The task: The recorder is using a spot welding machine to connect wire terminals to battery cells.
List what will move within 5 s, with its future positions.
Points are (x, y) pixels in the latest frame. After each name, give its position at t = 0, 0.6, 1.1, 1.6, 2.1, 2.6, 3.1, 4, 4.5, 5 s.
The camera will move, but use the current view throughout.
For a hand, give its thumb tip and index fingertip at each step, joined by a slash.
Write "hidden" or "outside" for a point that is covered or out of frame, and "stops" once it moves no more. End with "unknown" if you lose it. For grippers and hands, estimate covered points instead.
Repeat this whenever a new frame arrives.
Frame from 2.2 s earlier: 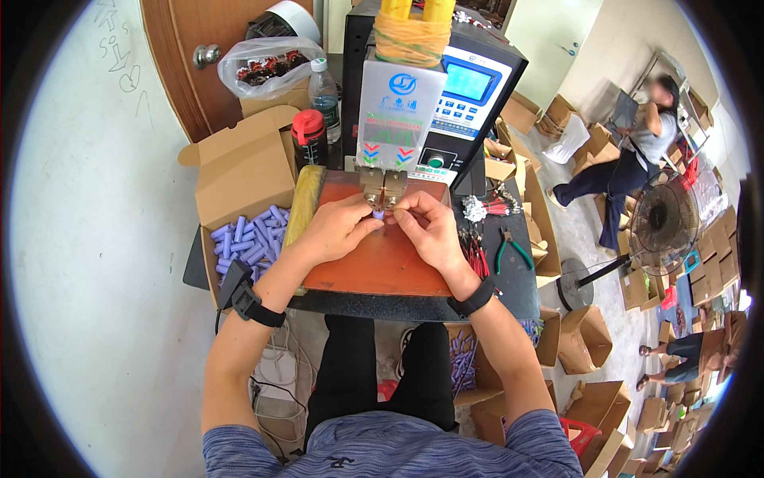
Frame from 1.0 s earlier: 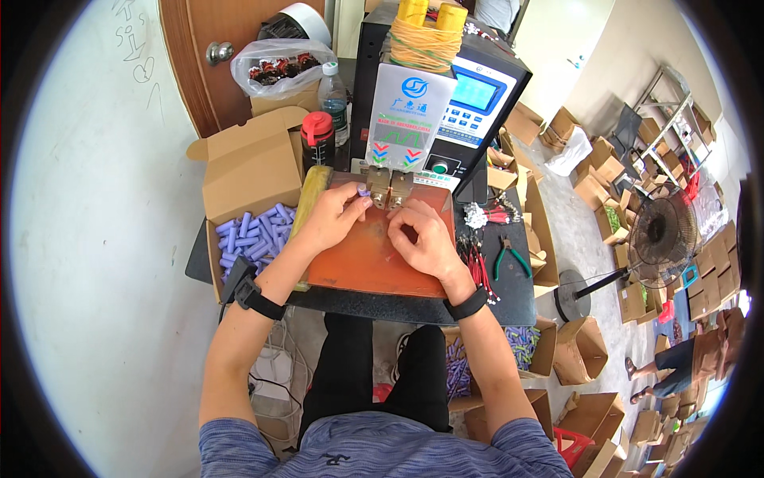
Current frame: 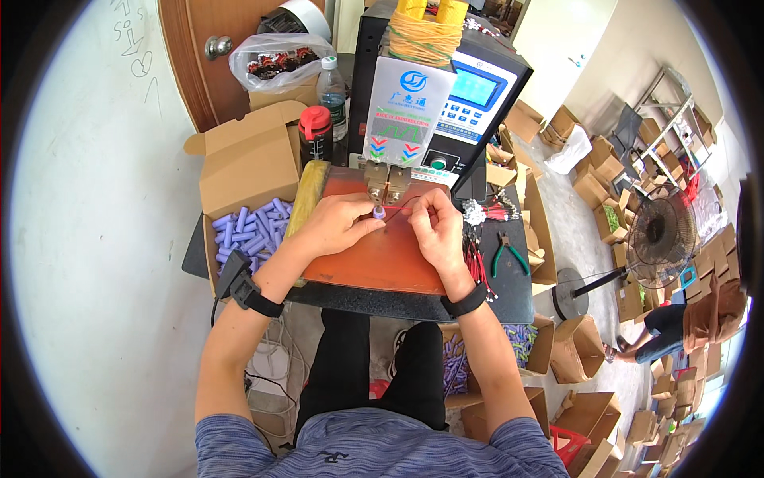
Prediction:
purple battery cell: (378, 213) (380, 210) (381, 211) (379, 211) (444, 247) hidden hidden hidden hidden hidden
red and black wire lead: (402, 207) (404, 207) (403, 208) (404, 208) (461, 244) hidden hidden hidden hidden hidden
purple battery cell: hidden hidden hidden hidden hidden hidden hidden (365, 210) (374, 209) (381, 212)
red and black wire lead: hidden hidden hidden hidden hidden hidden hidden (500, 227) (410, 198) (404, 203)
left hand: (378, 223)/(377, 214) (382, 222)/(379, 213) (379, 221)/(378, 213) (378, 220)/(376, 213) (357, 202)/(359, 203) (350, 189)/(351, 186) (355, 194)/(351, 189) (372, 223)/(366, 207) (379, 223)/(376, 204) (377, 225)/(379, 211)
right hand: (415, 204)/(416, 210) (417, 202)/(419, 209) (415, 202)/(420, 207) (416, 201)/(420, 207) (480, 236)/(474, 245) (494, 293)/(492, 287) (461, 247)/(463, 249) (500, 232)/(493, 228) (422, 196)/(410, 198) (408, 207)/(409, 207)

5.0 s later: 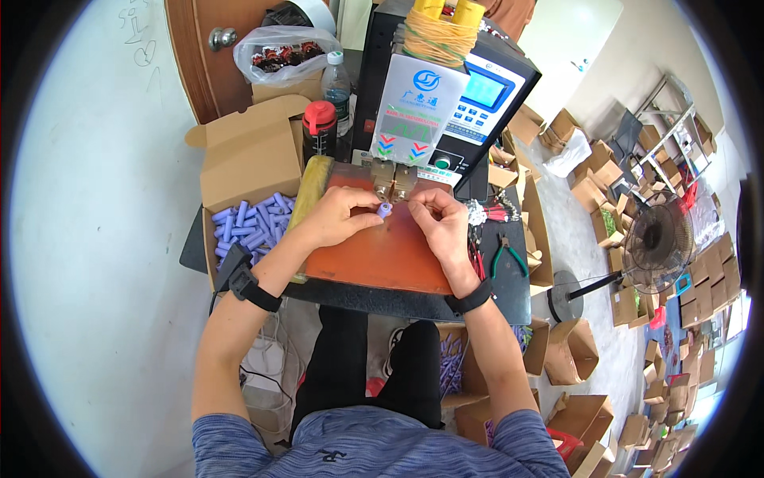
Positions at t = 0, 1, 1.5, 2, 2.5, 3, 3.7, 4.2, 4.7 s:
purple battery cell: (384, 210) (382, 210) (382, 210) (383, 209) (366, 191) (380, 206) stops
left hand: (380, 223)/(382, 208) (377, 221)/(381, 207) (376, 220)/(379, 208) (377, 220)/(380, 208) (373, 204)/(373, 190) (382, 218)/(375, 209) stops
right hand: (411, 205)/(412, 206) (402, 210)/(402, 210) (402, 209)/(401, 209) (402, 209)/(401, 209) (412, 204)/(412, 195) (410, 207)/(411, 195) (399, 208)/(400, 207) stops

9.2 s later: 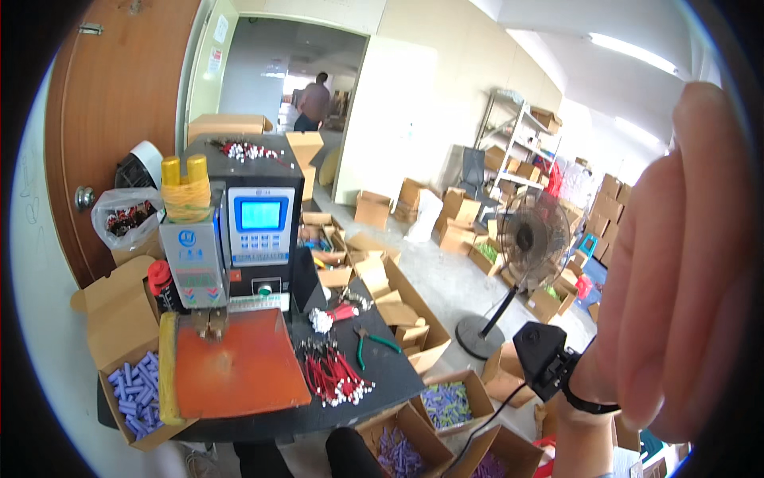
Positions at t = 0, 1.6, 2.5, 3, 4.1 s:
purple battery cell: hidden hidden (126, 370) (226, 357) (226, 349)
red and black wire lead: hidden hidden (350, 328) (368, 349) (237, 338)

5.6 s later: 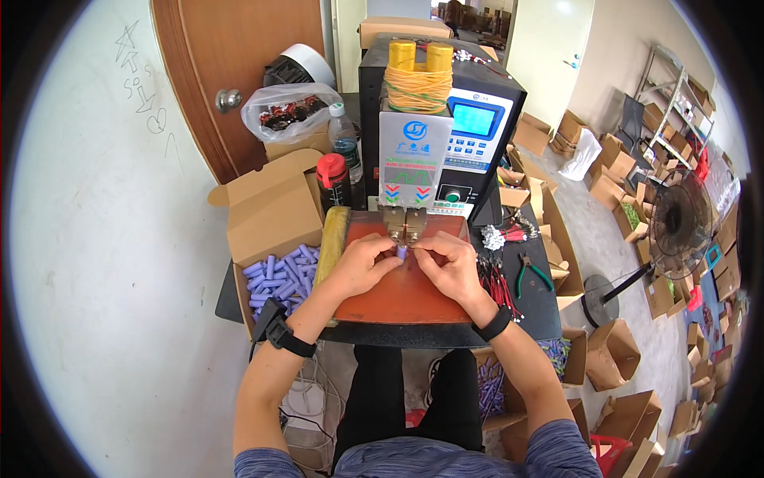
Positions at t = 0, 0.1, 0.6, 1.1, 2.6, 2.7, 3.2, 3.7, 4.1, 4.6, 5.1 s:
left hand: (396, 262)/(400, 248) (396, 262)/(400, 248) (393, 258)/(393, 250) (396, 255)/(390, 248) (398, 260)/(401, 247) (397, 259)/(401, 245) (399, 259)/(403, 244) (293, 287)/(284, 272) (307, 317)/(290, 286) (286, 293)/(292, 275) (292, 303)/(300, 293)
right hand: (421, 251)/(418, 245) (421, 250)/(418, 245) (421, 254)/(423, 246) (426, 237)/(425, 232) (415, 252)/(417, 250) (416, 251)/(419, 250) (414, 250)/(416, 247) (421, 243)/(421, 239) stops

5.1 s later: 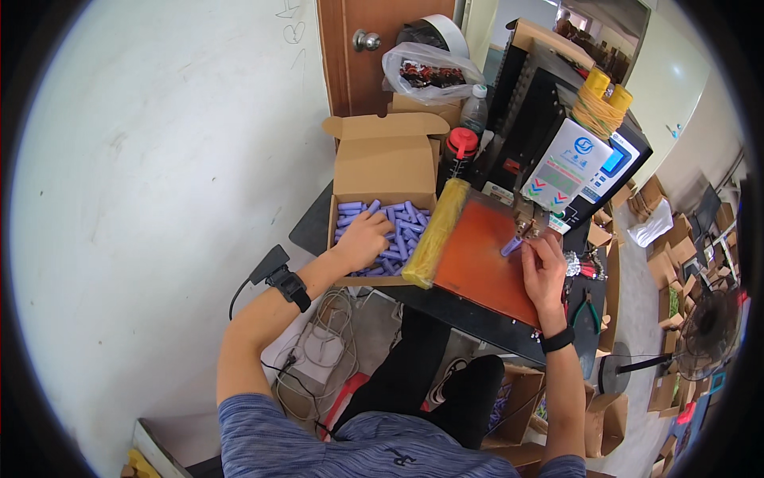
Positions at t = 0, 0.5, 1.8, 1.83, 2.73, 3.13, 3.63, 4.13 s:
left hand: (371, 253)/(384, 247) (372, 252)/(375, 249) (410, 250)/(418, 230) (410, 250)/(416, 232) (401, 243)/(403, 228) (372, 234)/(368, 211) (376, 248)/(365, 206) (371, 249)/(365, 210)

